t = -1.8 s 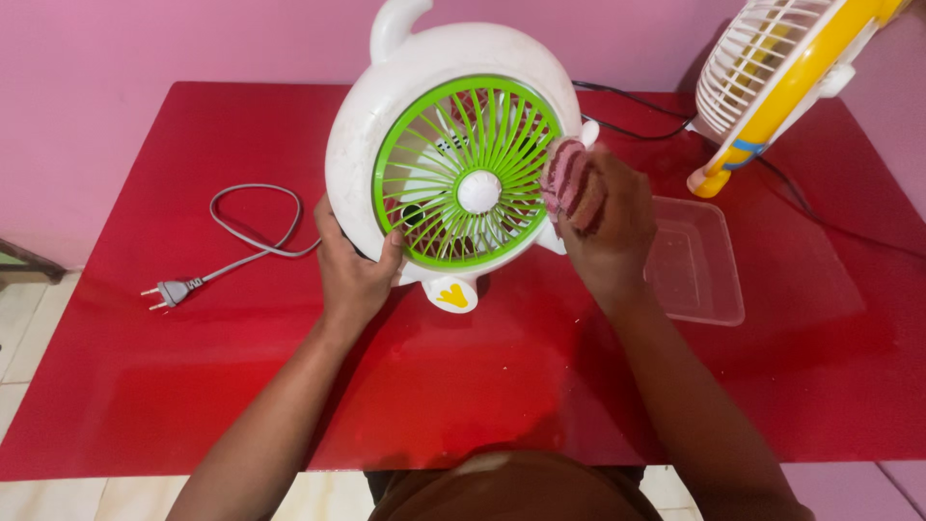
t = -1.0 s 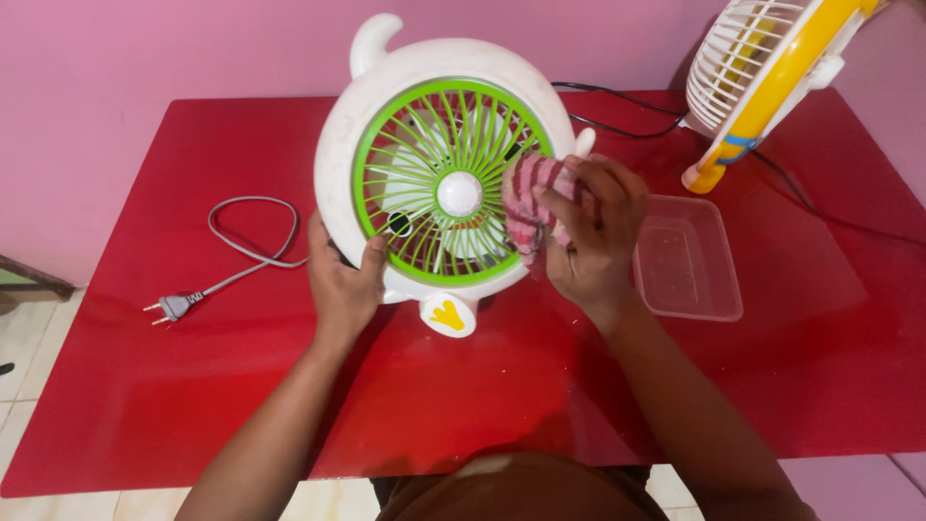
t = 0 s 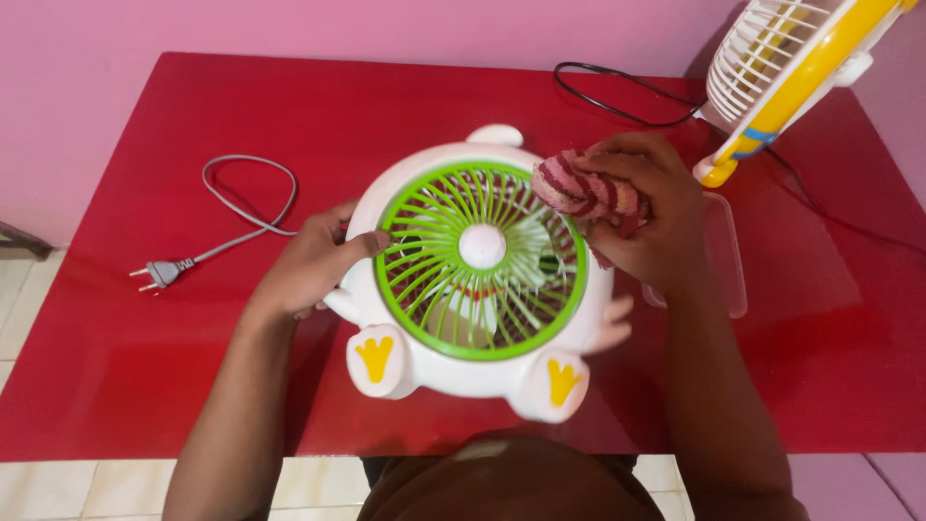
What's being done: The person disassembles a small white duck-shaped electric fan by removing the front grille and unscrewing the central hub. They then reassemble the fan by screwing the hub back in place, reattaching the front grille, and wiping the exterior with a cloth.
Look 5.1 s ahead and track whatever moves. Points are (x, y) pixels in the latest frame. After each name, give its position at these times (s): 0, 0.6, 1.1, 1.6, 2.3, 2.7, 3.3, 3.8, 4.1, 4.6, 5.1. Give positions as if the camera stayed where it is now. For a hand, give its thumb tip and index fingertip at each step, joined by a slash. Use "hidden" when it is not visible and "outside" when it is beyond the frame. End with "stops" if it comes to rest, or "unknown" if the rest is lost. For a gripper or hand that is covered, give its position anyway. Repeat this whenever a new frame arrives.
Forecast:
white duck-shaped fan with green grille: (477, 263) (484, 297) (482, 305) (487, 309) (483, 302) (474, 307) (470, 304) (465, 310) (469, 307) (479, 314) (480, 310)
pink striped cloth: (586, 188) (559, 211) (447, 229) (503, 229) (533, 221) (547, 246) (563, 240) (556, 251) (546, 301) (569, 233) (589, 221)
left hand: (384, 240)/(395, 214) (393, 248)/(412, 231) (398, 260)/(421, 228) (398, 263)/(420, 229) (404, 260)/(406, 203) (479, 325)/(489, 267) (470, 320)/(480, 269) (489, 280)/(488, 245) (488, 223)/(472, 223) (443, 206)/(453, 166) (470, 203)/(448, 208)
right hand: (587, 221)/(585, 160) (553, 237)/(555, 182) (464, 258)/(420, 207) (528, 255)/(501, 214) (549, 251)/(528, 197) (545, 285)/(549, 229) (577, 272)/(569, 236) (574, 296)/(546, 231) (539, 324)/(528, 303) (586, 264)/(579, 234) (601, 259)/(585, 198)

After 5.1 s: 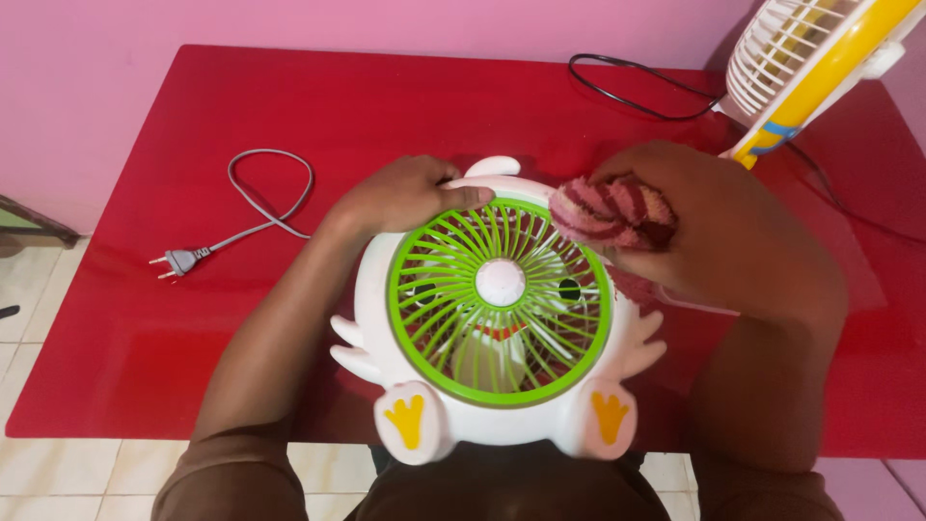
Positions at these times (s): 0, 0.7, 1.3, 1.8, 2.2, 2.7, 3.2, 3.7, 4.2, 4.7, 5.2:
white duck-shaped fan with green grille: (498, 302) (512, 243) stops
pink striped cloth: (611, 213) (600, 179) (589, 286) (585, 252) (585, 255) (585, 269) (583, 255) (594, 262) (616, 270) (789, 167) (737, 174)
left hand: (488, 195)/(466, 201) (433, 190)/(375, 208) (513, 257)/(517, 200) (515, 252)/(520, 197) (515, 255)/(516, 195) (518, 252)/(491, 175) (514, 247)/(508, 192) (532, 263)/(532, 197) (539, 260)/(552, 195) (536, 260)/(552, 193) (554, 299)/(561, 212)
right hand: (622, 251)/(607, 190) (600, 210)/(620, 170) (614, 315)/(564, 278) (601, 271)/(573, 245) (609, 284)/(568, 231) (619, 302)/(566, 255) (591, 277)/(565, 238) (617, 286)/(586, 240) (627, 284)/(597, 246) (786, 170)/(767, 145) (722, 177)/(706, 157)

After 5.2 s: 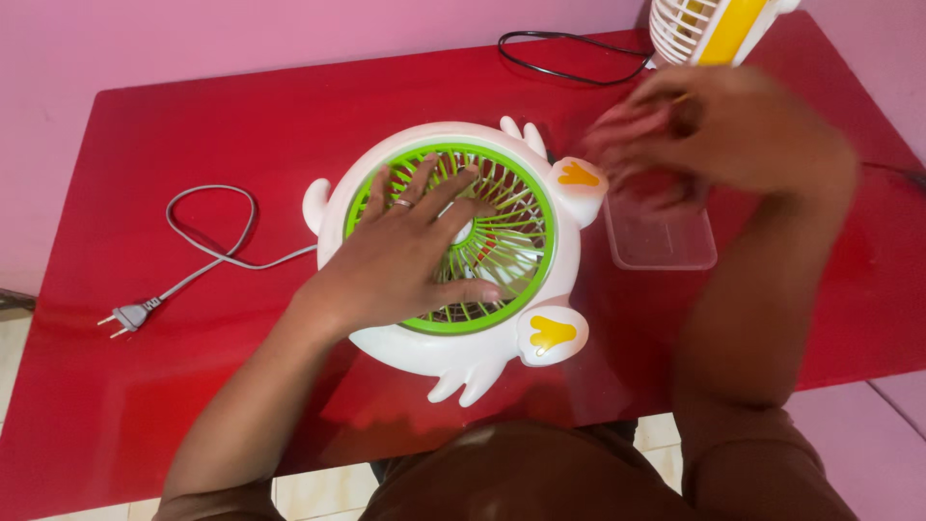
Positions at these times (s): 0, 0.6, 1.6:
white duck-shaped fan with green grille: (450, 243) (450, 243) (437, 220)
pink striped cloth: (644, 148) (657, 159) (784, 177)
left hand: (493, 298)/(488, 210) (460, 321)/(491, 229) (361, 167)/(337, 128)
right hand: (632, 152)/(617, 135) (667, 162)/(650, 138) (516, 193)/(530, 126)

